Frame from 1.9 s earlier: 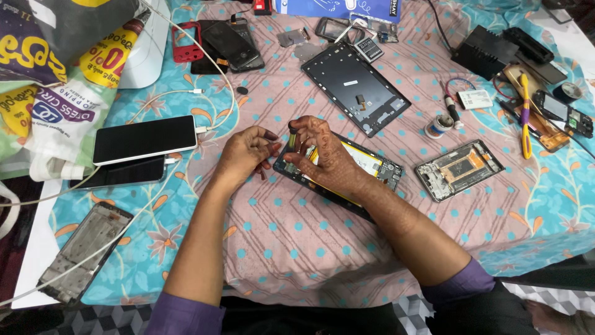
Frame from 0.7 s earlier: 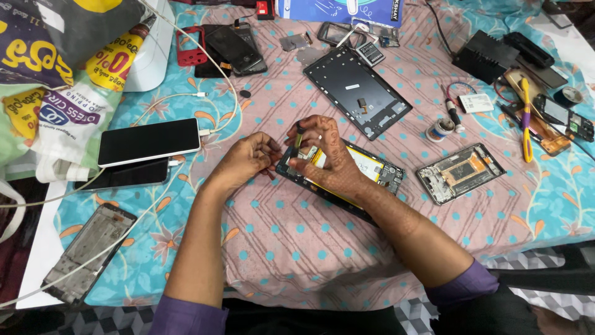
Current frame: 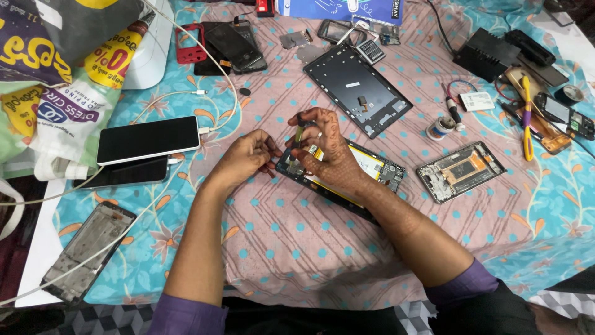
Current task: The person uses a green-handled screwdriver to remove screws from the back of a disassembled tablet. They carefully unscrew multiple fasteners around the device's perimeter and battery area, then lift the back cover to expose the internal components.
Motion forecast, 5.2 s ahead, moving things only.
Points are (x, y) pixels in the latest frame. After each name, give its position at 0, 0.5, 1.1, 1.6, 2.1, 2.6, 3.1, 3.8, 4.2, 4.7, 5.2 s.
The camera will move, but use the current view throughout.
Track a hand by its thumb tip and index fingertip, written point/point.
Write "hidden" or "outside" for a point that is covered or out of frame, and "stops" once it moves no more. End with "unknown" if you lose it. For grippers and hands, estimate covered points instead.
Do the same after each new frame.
green-handled screwdriver: (298, 138) (297, 133) (292, 156) (289, 156) (295, 157) (290, 162) (288, 157) (329, 115) (316, 127) (298, 141) (394, 82)
left hand: (268, 156)/(275, 150) (267, 156)/(275, 150) (269, 153)/(275, 149) (268, 153)/(274, 149) (267, 153)/(274, 149) (268, 152)/(274, 149) (266, 152)/(272, 149) (280, 166)/(288, 156) (275, 145)/(277, 136) (274, 150)/(284, 140) (279, 148)/(285, 143)
right hand: (297, 154)/(303, 116) (298, 146)/(292, 140) (296, 178)/(291, 171) (293, 179)/(287, 163) (300, 176)/(291, 168) (303, 174)/(286, 165) (293, 175)/(291, 164) (318, 127)/(316, 123) (298, 153)/(299, 151) (295, 168)/(294, 157) (372, 92)/(371, 87)

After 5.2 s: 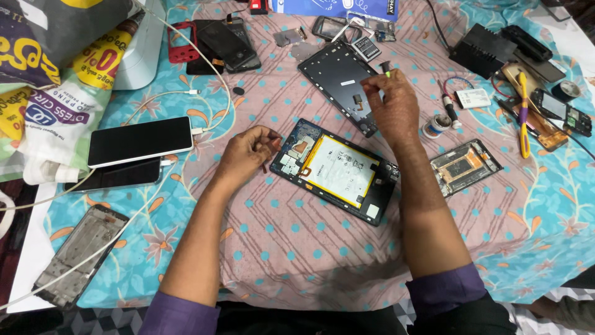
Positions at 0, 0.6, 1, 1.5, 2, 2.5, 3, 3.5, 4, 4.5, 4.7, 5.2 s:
green-handled screwdriver: (389, 78) (348, 95) (312, 116) (299, 130) (300, 130) (322, 109) (304, 119) (290, 127) stops
left hand: (273, 147)/(279, 142) (270, 149)/(278, 139) (270, 150)/(278, 139) (270, 150)/(278, 139) (274, 149)/(278, 140) (279, 148)/(275, 140) (278, 158)/(277, 143) (269, 161)/(278, 142) stops
right hand: (366, 88)/(366, 84) (333, 105)/(383, 52) (302, 129)/(322, 80) (289, 151)/(301, 100) (294, 147)/(302, 97) (311, 120)/(338, 79) (301, 131)/(317, 95) (286, 143)/(290, 108) (288, 132)/(287, 101) stops

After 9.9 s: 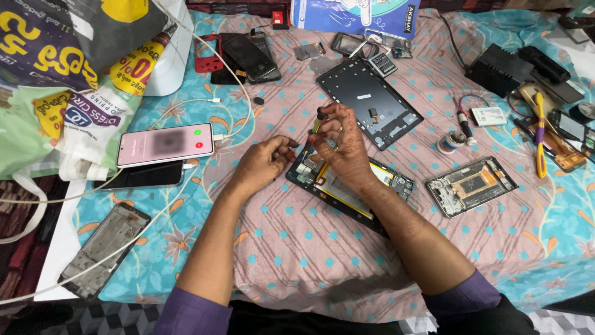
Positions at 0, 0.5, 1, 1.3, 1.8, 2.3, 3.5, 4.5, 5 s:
green-handled screwdriver: (314, 131) (315, 131) (314, 131) (313, 133) (313, 133) (312, 134) (318, 129) (366, 109) (351, 123)
left hand: (281, 164)/(295, 146) (285, 162)/(296, 145) (284, 162)/(295, 144) (287, 161)/(296, 144) (288, 162)/(297, 145) (286, 160)/(298, 146) (289, 161)/(297, 147) (308, 166)/(305, 137) (320, 187)/(309, 129)
right hand: (314, 142)/(323, 112) (308, 143)/(324, 111) (310, 146)/(320, 111) (307, 144)/(320, 115) (313, 147)/(326, 109) (315, 144)/(319, 113) (318, 143)/(329, 106) (353, 124)/(351, 122) (327, 139)/(345, 141)

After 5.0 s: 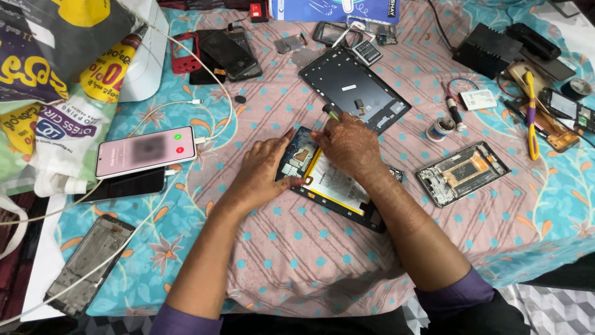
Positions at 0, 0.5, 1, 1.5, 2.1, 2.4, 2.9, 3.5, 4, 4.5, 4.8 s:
green-handled screwdriver: (335, 116) (340, 112) (353, 103) (348, 107) (388, 98) (378, 107) (358, 105) (323, 109) (317, 114) (305, 127) (297, 133)
opened tablet with yellow-edged battery: (339, 179) (341, 177) (341, 169) (313, 166) (321, 178) (320, 177) (320, 178) (321, 189) stops
left hand: (306, 184)/(291, 126) (303, 200)/(290, 128) (303, 182)/(277, 116) (291, 153)/(286, 128) (299, 161)/(297, 136) (299, 161)/(297, 134) (301, 162)/(298, 131) (303, 163)/(301, 142) (304, 165)/(304, 142) stops
right hand: (311, 135)/(330, 135) (318, 123)/(331, 128) (328, 118)/(333, 126) (328, 111)/(325, 124) (385, 82)/(366, 96) (415, 79)/(374, 85) (350, 108)/(347, 103) (314, 116)/(357, 78) (308, 126)/(340, 88) (294, 140)/(315, 107) (298, 145)/(299, 118)

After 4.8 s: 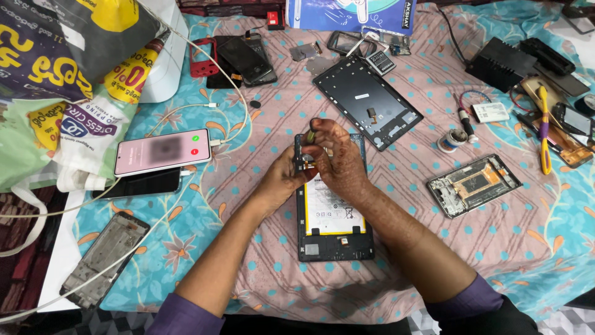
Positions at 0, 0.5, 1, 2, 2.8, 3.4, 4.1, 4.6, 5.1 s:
green-handled screwdriver: (311, 138) (314, 134) (311, 136) (313, 133) (316, 133) (320, 131) (329, 125) (314, 139) (311, 141)
left hand: (314, 174)/(315, 145) (313, 174)/(313, 148) (316, 173)/(313, 147) (315, 173)/(313, 146) (315, 175)/(316, 145) (317, 174)/(316, 148) (303, 173)/(310, 150) (303, 173)/(310, 150) (293, 168)/(292, 154)
right hand: (311, 150)/(313, 123) (303, 150)/(318, 119) (319, 145)/(330, 117) (314, 148)/(324, 113) (317, 150)/(325, 116) (320, 149)/(332, 112) (318, 150)/(314, 135) (304, 164)/(304, 148) (300, 167)/(301, 148)

